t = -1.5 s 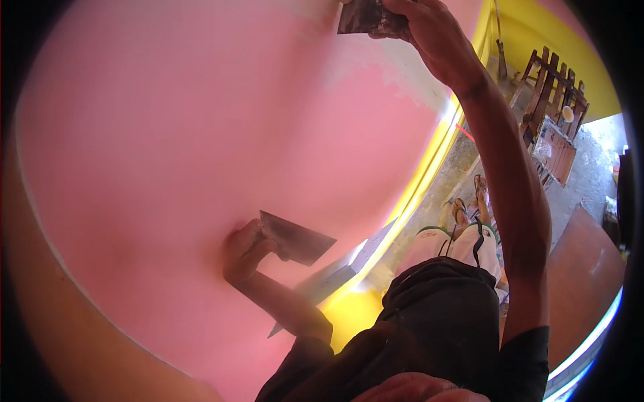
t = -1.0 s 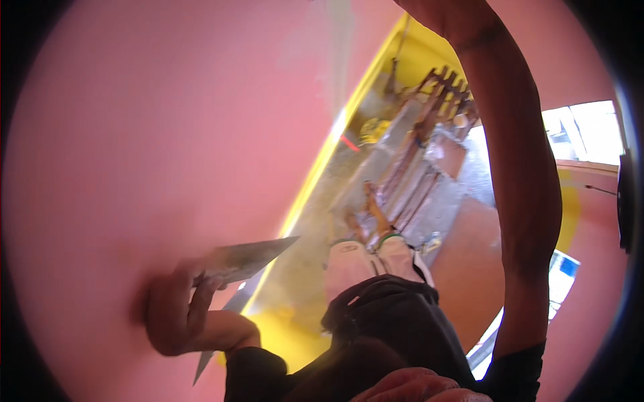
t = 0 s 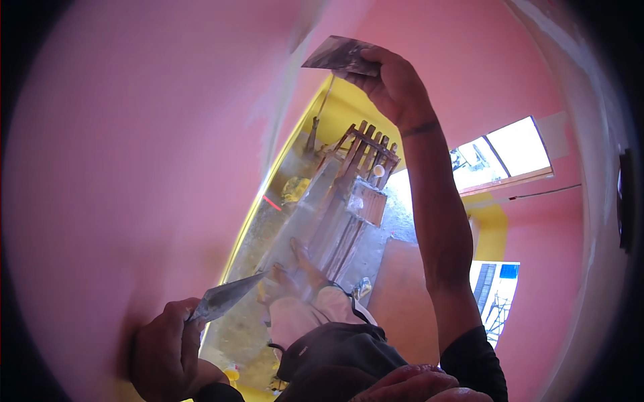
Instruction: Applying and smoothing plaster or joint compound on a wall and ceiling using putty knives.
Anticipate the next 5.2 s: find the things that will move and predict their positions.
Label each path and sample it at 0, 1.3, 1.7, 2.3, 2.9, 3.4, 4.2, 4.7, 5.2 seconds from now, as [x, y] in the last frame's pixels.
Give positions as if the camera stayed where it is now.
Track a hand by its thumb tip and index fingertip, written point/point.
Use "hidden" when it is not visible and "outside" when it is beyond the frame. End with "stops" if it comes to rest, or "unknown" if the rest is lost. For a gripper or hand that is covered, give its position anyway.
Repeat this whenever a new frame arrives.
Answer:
flat metal putty knife: [224, 296] [228, 308] [231, 303] [303, 240] [280, 249] [313, 254] [273, 330] [298, 292] [294, 279]
flat metal putty knife: [339, 55] hidden [384, 173] [341, 215] [338, 223] [345, 242] [345, 197] [348, 226] [417, 68]
left hand: [188, 325]/[182, 313] [192, 338]/[183, 318] [211, 313]/[204, 299] [291, 246]/[285, 232] [265, 266]/[250, 246] [307, 270]/[281, 244] [262, 350]/[241, 339] [311, 301]/[307, 296] [301, 286]/[301, 280]

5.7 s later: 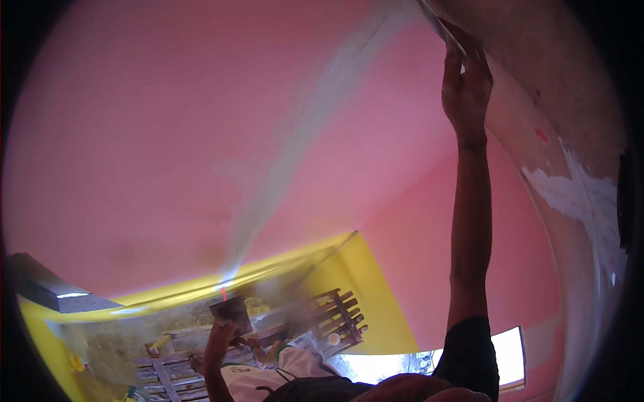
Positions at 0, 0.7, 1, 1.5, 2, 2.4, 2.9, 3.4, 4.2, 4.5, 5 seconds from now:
flat metal putty knife: [231, 315] [220, 320] [218, 321] [217, 327] [218, 329] [216, 332] [219, 334] [216, 335] [211, 342] [215, 340] [259, 333]
flat metal putty knife: [439, 25] [397, 60] [433, 34] [372, 70] [409, 44] [363, 96] [395, 52] [339, 143] [337, 119] [322, 245] [325, 311]
left hand: [231, 323]/[231, 317] [223, 327]/[221, 319] [221, 329]/[218, 321] [220, 335]/[217, 327] [221, 338]/[218, 328] [220, 342]/[218, 334] [223, 342]/[222, 334] [219, 343]/[218, 337] [214, 350]/[214, 345] [217, 350]/[216, 345] [246, 342]/[247, 338]
right hand: [450, 41]/[445, 22] [409, 83]/[405, 51] [442, 49]/[445, 12] [371, 97]/[368, 66] [419, 58]/[426, 17] [374, 118]/[363, 86] [409, 60]/[414, 25] [335, 161]/[334, 132] [334, 139]/[334, 111] [318, 256]/[319, 229] [339, 318]/[331, 306]

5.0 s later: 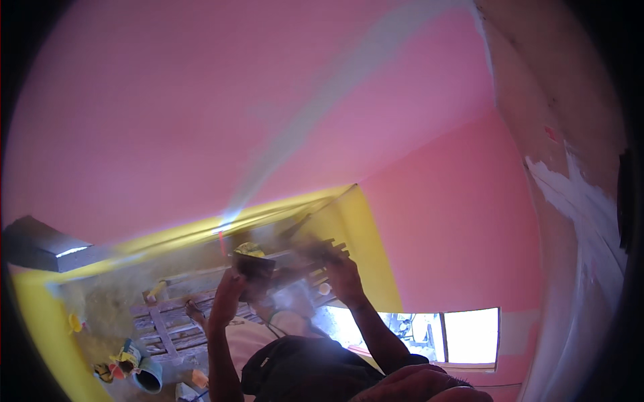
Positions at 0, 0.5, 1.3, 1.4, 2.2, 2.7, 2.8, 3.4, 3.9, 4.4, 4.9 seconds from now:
flat metal putty knife: [253, 271] [269, 252] [279, 231] [281, 231] [250, 262] [239, 268] [239, 267] [233, 263] [231, 261] [229, 263] [250, 262]
flat metal putty knife: [317, 252] [311, 245] [314, 241] [312, 239] [470, 19] [457, 11] [452, 10] [440, 12] [436, 27] [373, 88] [339, 225]
left hand: [240, 279]/[241, 275] [266, 263]/[272, 254] [266, 243]/[267, 244] [271, 245]/[271, 245] [240, 265]/[237, 258] [227, 272]/[221, 263] [227, 271]/[222, 262] [219, 265]/[219, 263] [219, 263]/[218, 260] [213, 264]/[213, 263] [239, 265]/[238, 270]
right hand: [330, 261]/[323, 249] [329, 268]/[310, 263] [326, 251]/[325, 232] [321, 252]/[321, 231] [474, 25]/[477, 8] [457, 24]/[469, 1] [446, 17]/outside [440, 16]/outside [432, 39]/[449, 7] [365, 113]/[374, 82] [342, 237]/[343, 223]

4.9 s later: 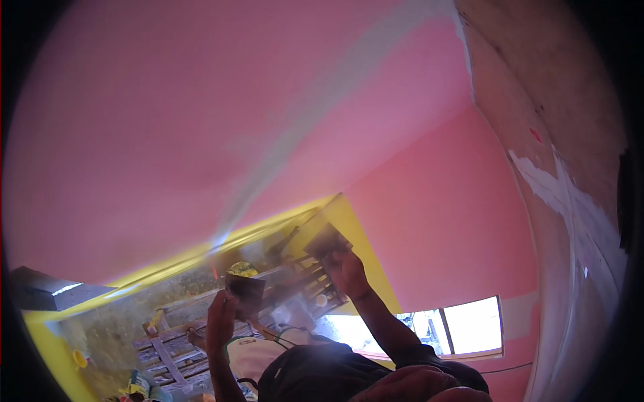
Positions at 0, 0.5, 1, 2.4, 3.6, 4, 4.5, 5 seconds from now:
flat metal putty knife: [245, 293] [230, 305] [238, 338] outside [154, 385] [158, 372] [154, 370] [140, 375]
flat metal putty knife: [328, 242] [252, 311] [284, 327] [310, 363] [307, 350] [302, 353] stops
left hand: [233, 298]/[234, 302] [221, 310]/[226, 306] [216, 338]/[220, 340] outside [165, 389]/[164, 383] [170, 381]/[170, 377] [167, 381]/[164, 379] [152, 377]/[152, 369]
right hand: [333, 254]/[332, 240] [285, 319]/[267, 320] [295, 329]/[287, 319] [317, 358]/[313, 357] [319, 346]/[313, 346] [316, 348]/[309, 349] [311, 350]/[305, 350] [310, 350]/[304, 351]

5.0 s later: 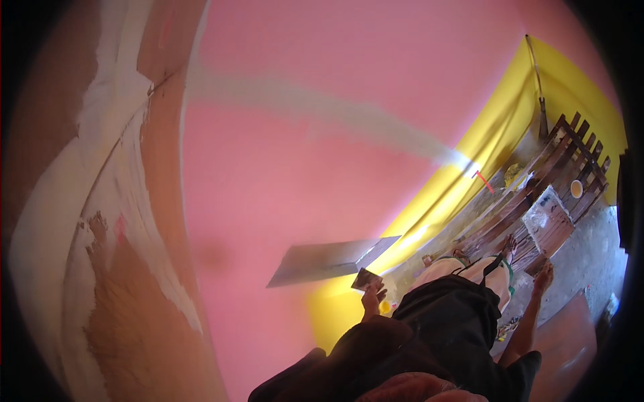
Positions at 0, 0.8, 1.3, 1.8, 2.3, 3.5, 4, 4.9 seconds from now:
flat metal putty knife: [366, 281] [383, 251] [375, 257] [385, 224] [396, 205] [472, 140] [462, 162] [530, 256]
flat metal putty knife: [536, 266] [534, 276] [527, 260] [523, 275] [519, 278] [435, 290] [468, 327] [479, 336]
left hand: [373, 282]/[380, 278] [385, 260]/[390, 262] [382, 260]/[388, 264] [396, 229]/[399, 233] [408, 201]/[409, 207] [460, 147]/[457, 148] [450, 171]/[443, 173] [527, 253]/[525, 248]
right hand: [548, 260]/[545, 262] [546, 272]/[541, 273] [539, 257]/[534, 259] [535, 273]/[531, 271] [530, 281]/[526, 280] [437, 297]/[441, 299] [459, 336]/[467, 337] [475, 342]/[479, 343]

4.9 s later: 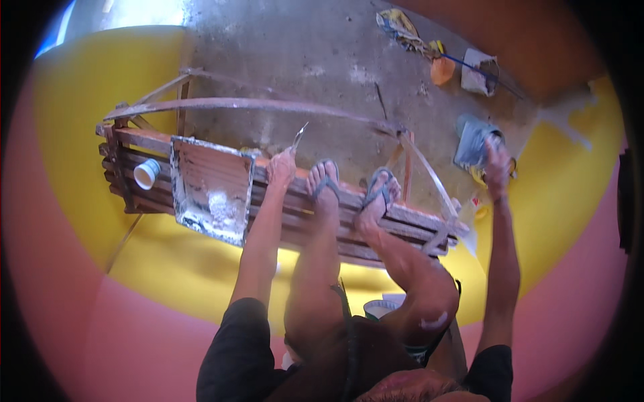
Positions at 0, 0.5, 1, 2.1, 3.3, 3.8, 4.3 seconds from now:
flat metal putty knife: [299, 138] [295, 136] [303, 151] [281, 102] [281, 218] [278, 252] [251, 265]
flat metal putty knife: [475, 147] hidden hidden outside [238, 217] stops
left hand: [298, 152]/[296, 155] [297, 144]/[293, 145] [301, 170]/[299, 165] [295, 112]/[287, 108] [273, 207]/[266, 197] [269, 244]/[259, 238] [245, 260]/[237, 252]

